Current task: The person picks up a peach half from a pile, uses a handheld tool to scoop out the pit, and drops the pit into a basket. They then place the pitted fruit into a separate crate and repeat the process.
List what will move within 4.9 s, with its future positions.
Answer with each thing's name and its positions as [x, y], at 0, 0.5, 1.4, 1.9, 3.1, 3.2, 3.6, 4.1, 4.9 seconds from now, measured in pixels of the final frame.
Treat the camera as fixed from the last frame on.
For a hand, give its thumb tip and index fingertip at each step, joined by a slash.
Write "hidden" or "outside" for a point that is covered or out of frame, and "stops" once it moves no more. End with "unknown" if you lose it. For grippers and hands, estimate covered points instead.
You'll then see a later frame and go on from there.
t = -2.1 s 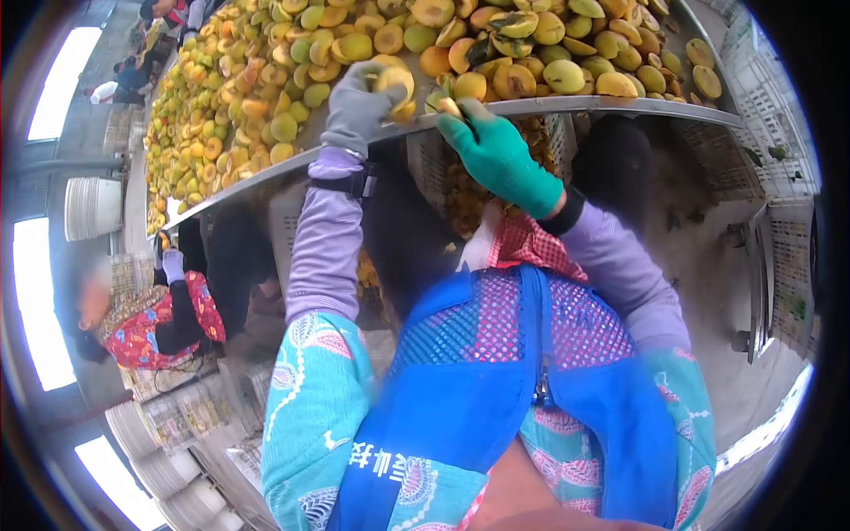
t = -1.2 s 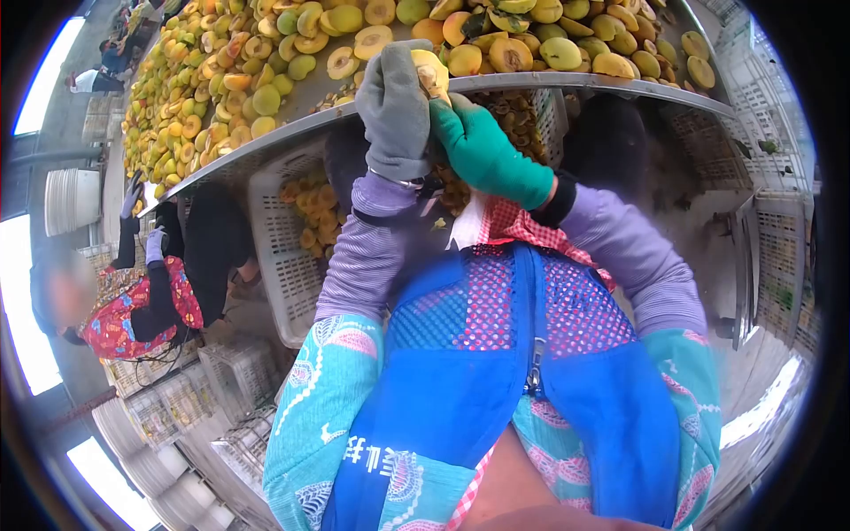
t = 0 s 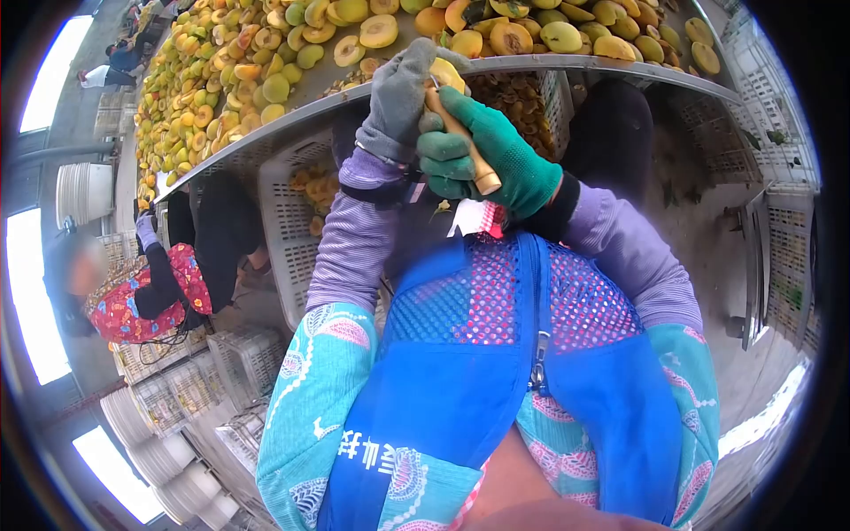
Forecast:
wooden-handled pitting tool: [460, 135] [476, 143] [436, 78] [434, 90] [444, 141] [452, 142] [487, 166] [440, 43] [450, 124]
yellow peach half: [445, 80] [318, 140] hidden hidden hidden hidden hidden hidden hidden
yellow peach half: [349, 50] [349, 50] [408, 64] [422, 67] [439, 72] [436, 76] [315, 157] hidden hidden
yellow peach half: [379, 31] [379, 31] [379, 31] [379, 31] [379, 31] [379, 31] [379, 31] [389, 30] [438, 59]
left hand: [423, 45]/[458, 66] [303, 103]/[312, 97] [424, 67]/[414, 46] [398, 32]/[425, 38] [408, 27]/[459, 59] [402, 34]/[458, 64] [312, 96]/[304, 107] [407, 24]/[401, 13] [407, 26]/[427, 34]
right hand: [440, 91]/[429, 127] [465, 115]/[461, 143] [420, 86]/[438, 90] [418, 93]/[423, 98] [435, 86]/[420, 128] [432, 92]/[420, 133] [469, 125]/[461, 149] [433, 51]/[447, 61] [437, 78]/[426, 111]

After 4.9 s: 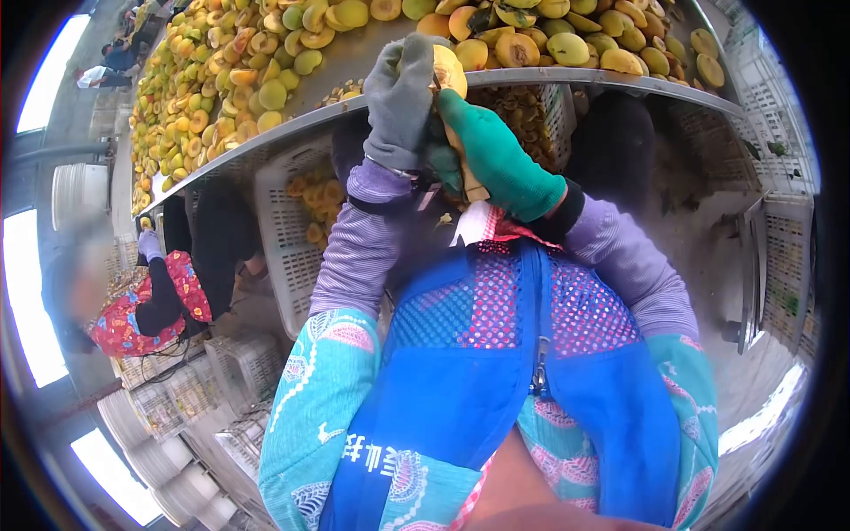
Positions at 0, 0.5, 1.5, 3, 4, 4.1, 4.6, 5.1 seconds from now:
wooden-handled pitting tool: [458, 146] [458, 162] [474, 146] [433, 94] [448, 162] [445, 165] [427, 172] [484, 185]
yellow peach half: [445, 74] [438, 104] hidden hidden hidden hidden hidden hidden
yellow peach half: hidden hidden [346, 74] [420, 72] [435, 97] [432, 99] [407, 105] [306, 169]
left hand: [414, 39]/[435, 48] [386, 74]/[440, 78] [325, 57]/[306, 64] [386, 43]/[413, 48] [398, 59]/[444, 74] [392, 60]/[441, 75] [370, 69]/[417, 77] [308, 120]/[294, 125]
right hand: [445, 97]/[433, 131] [442, 121]/[435, 161] [470, 114]/[460, 140] [419, 100]/[423, 111] [435, 113]/[424, 153] [430, 115]/[422, 157] [414, 122]/[409, 166] [470, 143]/[468, 163]

